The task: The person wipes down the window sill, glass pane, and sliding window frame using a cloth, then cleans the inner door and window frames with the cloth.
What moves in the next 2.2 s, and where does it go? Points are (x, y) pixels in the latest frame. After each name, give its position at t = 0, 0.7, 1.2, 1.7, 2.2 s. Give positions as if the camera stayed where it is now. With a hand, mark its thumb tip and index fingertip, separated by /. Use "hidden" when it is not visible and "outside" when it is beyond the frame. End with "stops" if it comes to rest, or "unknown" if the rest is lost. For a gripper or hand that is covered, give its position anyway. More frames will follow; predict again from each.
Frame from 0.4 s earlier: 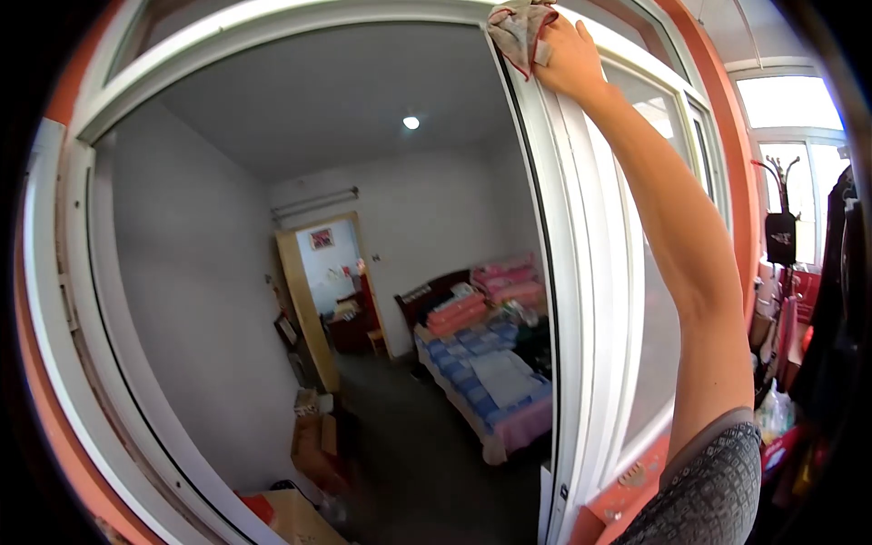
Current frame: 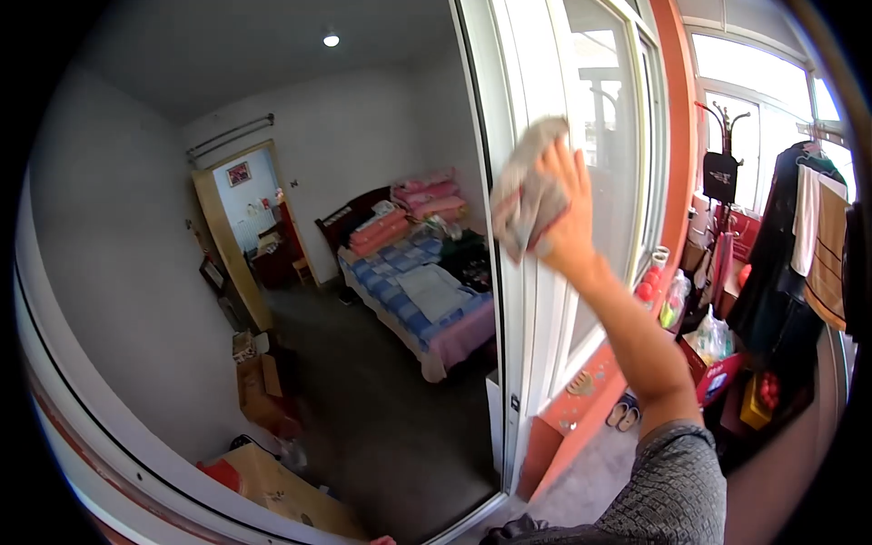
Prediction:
gray cloth with red trim: (527, 191) (545, 389) (553, 353) (535, 306) (545, 290)
left hand: outside/(391, 541) outside outside outside outside
right hand: (510, 207)/(532, 147) (564, 371)/(553, 363) (550, 372)/(553, 363) (537, 307)/(541, 301) (551, 273)/(555, 267)

